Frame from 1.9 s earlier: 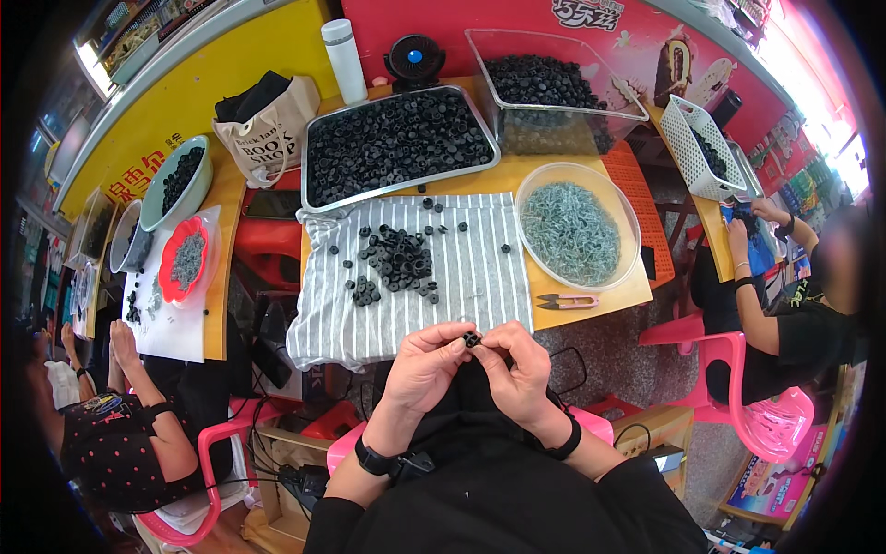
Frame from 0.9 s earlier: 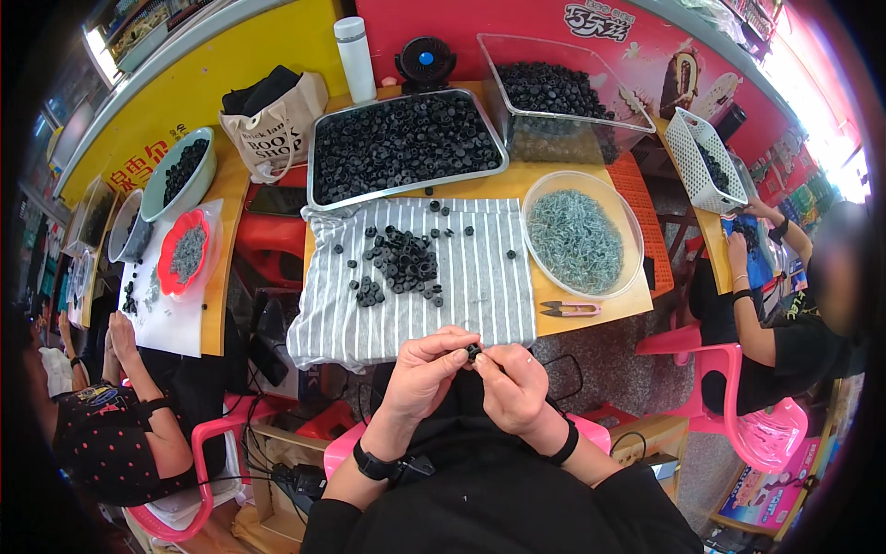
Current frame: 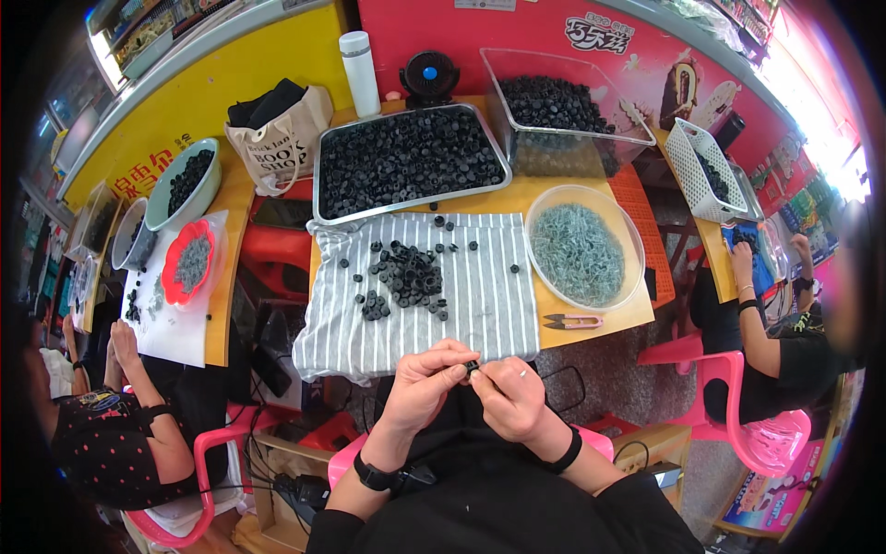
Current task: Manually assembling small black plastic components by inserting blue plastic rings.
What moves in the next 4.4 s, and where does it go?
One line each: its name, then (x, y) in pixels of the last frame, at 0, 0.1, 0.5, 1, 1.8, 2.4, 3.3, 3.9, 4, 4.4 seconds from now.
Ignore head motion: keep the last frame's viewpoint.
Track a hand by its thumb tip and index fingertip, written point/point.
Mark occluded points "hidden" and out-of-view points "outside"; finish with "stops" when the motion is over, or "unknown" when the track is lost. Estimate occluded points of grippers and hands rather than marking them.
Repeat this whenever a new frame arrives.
small black plastic cap: hidden hidden hidden hidden hidden hidden (438, 280) (455, 337) stops
left hand: (462, 370)/(474, 354) (464, 370)/(476, 355) (464, 373)/(476, 360) (461, 369)/(472, 355) (455, 367)/(458, 328) (458, 375)/(467, 345) (416, 346)/(424, 328) (433, 347)/(438, 333) (434, 349)/(439, 335) unknown
right hand: (479, 387)/(478, 376) (479, 385)/(477, 376) (476, 383)/(476, 376) (479, 377)/(484, 376) (465, 378)/(457, 357) (476, 381)/(475, 367) (439, 291)/(442, 278) (493, 321)/(488, 312) (500, 311)/(494, 304) (495, 316)/(490, 315)

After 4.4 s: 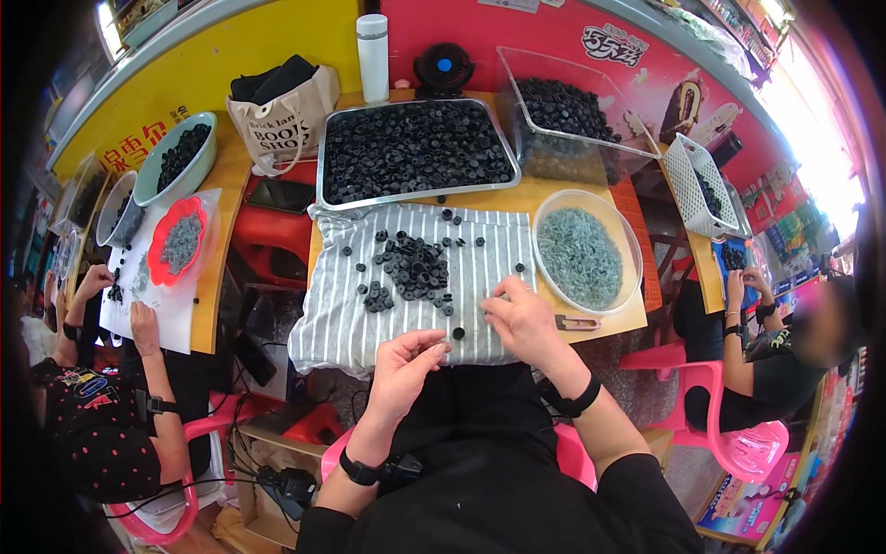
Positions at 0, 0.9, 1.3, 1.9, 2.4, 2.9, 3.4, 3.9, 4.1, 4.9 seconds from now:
small black plastic cap: (458, 332) (458, 332) (458, 332) (458, 332) (458, 332) (458, 332) (458, 332) (463, 337) (464, 339) (472, 347)
small black plastic disc: hidden hidden (446, 305) (446, 308) (444, 310) (505, 326) (503, 330) (499, 333) hidden hidden
right hand: (496, 314)/(491, 312) (476, 317)/(474, 313) (457, 309)/(455, 303) (462, 311)/(457, 308) (463, 316)/(456, 310) (509, 336)/(507, 324) (506, 336)/(507, 329) (503, 337)/(505, 333) (503, 335)/(506, 331) (485, 356)/(491, 347)

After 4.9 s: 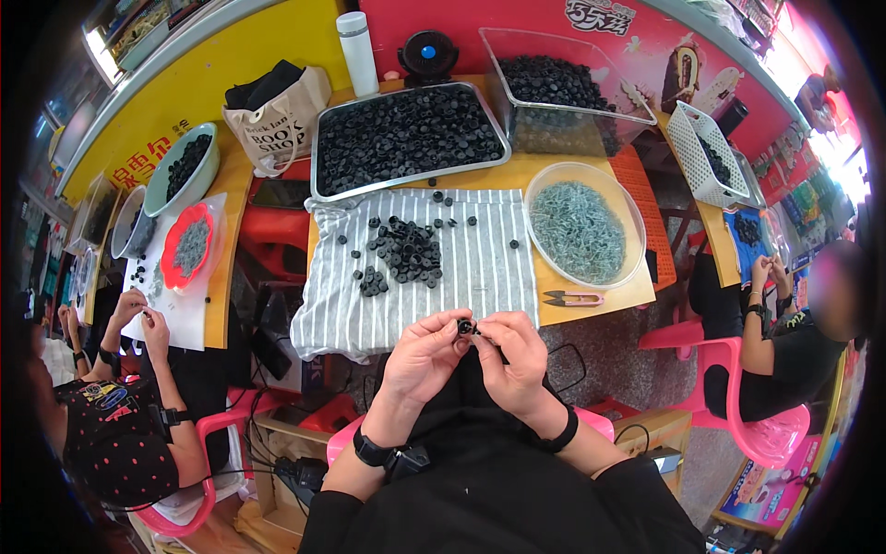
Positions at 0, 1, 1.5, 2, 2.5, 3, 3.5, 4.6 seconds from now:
small black plastic cap: (465, 327) (465, 328) (465, 329) (466, 330) (462, 332) (459, 338) (461, 341) (463, 346)
left hand: (449, 323)/(465, 312) (451, 326)/(465, 314) (450, 330)/(461, 315) (449, 333)/(460, 318) (447, 333)/(459, 320) (447, 339)/(457, 328) (450, 344)/(459, 334) (455, 346)/(465, 338)
right hand: (477, 335)/(481, 326) (476, 344)/(475, 329) (469, 342)/(474, 334) (466, 342)/(475, 335) (466, 346)/(468, 337) (467, 349)/(464, 342) (468, 360)/(465, 349) (467, 354)/(471, 351)

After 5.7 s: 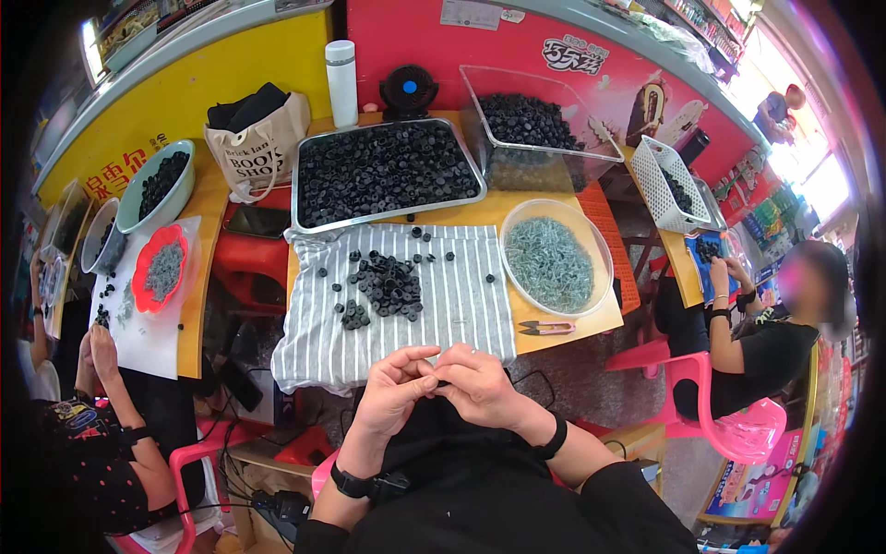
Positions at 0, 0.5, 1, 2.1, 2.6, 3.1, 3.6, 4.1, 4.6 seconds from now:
left hand: (430, 381)/(435, 348) (364, 550)/(374, 539) unknown
right hand: (433, 390)/(435, 378) (552, 136)/(567, 114) (402, 295)/(400, 283) (489, 299)/(485, 288) (451, 337)/(439, 327) (466, 329)/(467, 324) (472, 328)/(474, 325) (458, 320)/(454, 317) (453, 325)/(447, 322)

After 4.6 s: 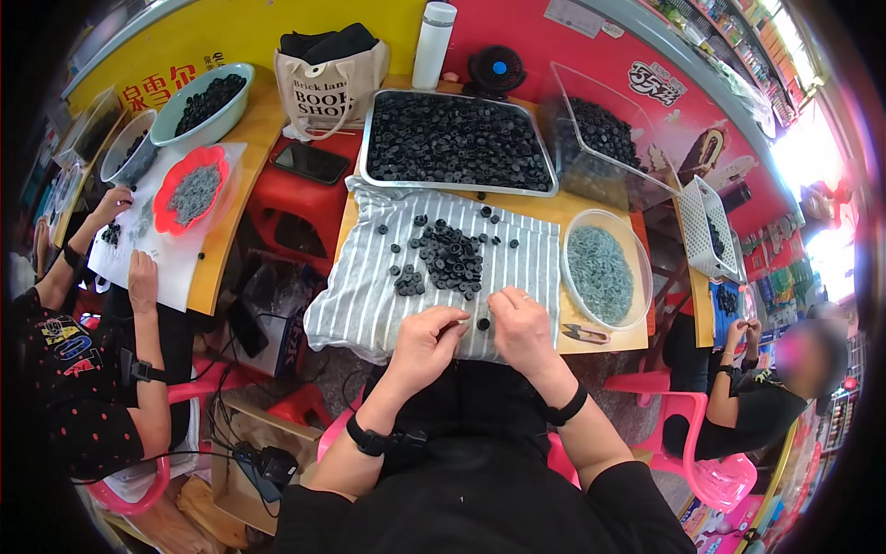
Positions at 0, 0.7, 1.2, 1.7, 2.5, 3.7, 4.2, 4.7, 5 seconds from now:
small black plastic cap: (483, 324) (483, 324) (483, 324) (486, 329) (490, 339) (498, 353) (499, 357) stops
small black plastic disc: (501, 317) (511, 329) (512, 334) (534, 339) hidden hidden hidden hidden hidden
left hand: (461, 328)/(466, 317) (458, 326)/(463, 316) (455, 327)/(457, 317) (474, 334)/(476, 320) (477, 340)/(491, 326) (483, 351)/(496, 339) (484, 357)/(495, 343) (487, 362)/(498, 349) (487, 364)/(498, 353)
right hand: (500, 312)/(495, 307) (512, 335)/(507, 322) (508, 340)/(516, 332) (525, 339)/(531, 335) (515, 360)/(523, 349) (500, 362)/(512, 354) (501, 369)/(512, 363) (499, 374)/(507, 369) (495, 374)/(506, 370)

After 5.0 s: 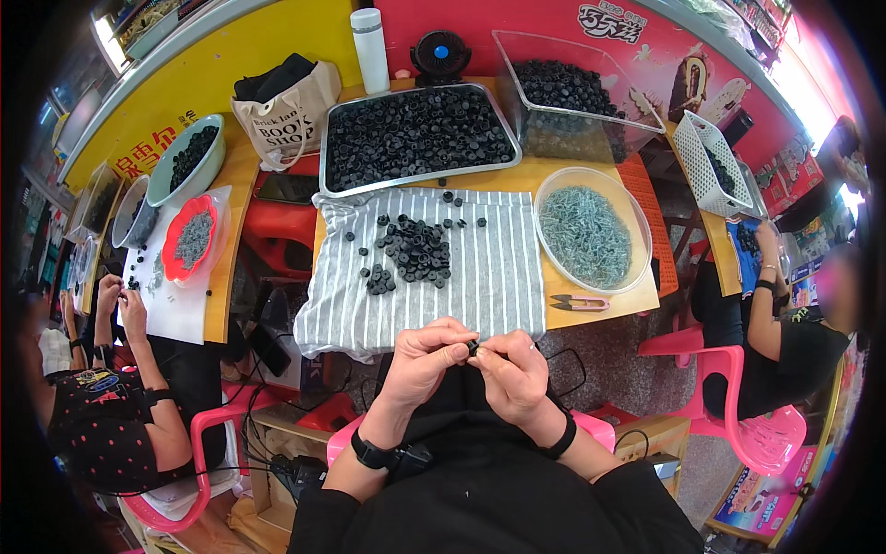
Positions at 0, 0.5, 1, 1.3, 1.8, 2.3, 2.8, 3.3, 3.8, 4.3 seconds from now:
left hand: (464, 350)/(473, 337) (465, 353)/(474, 342) (463, 354)/(474, 344) (461, 355)/(473, 347) (458, 346)/(471, 341) (456, 330)/(465, 318) (459, 326)/(469, 319) (459, 327)/(469, 320) (452, 320)/(460, 317) (437, 332)/(442, 325)
right hand: (473, 359)/(479, 354) (468, 360)/(482, 353) (467, 362)/(482, 351) (465, 364)/(481, 355) (470, 354)/(481, 344) (561, 201)/(562, 182) (455, 263)/(451, 252) (462, 282)/(466, 273) (568, 259)/(571, 255) (518, 280)/(517, 275)

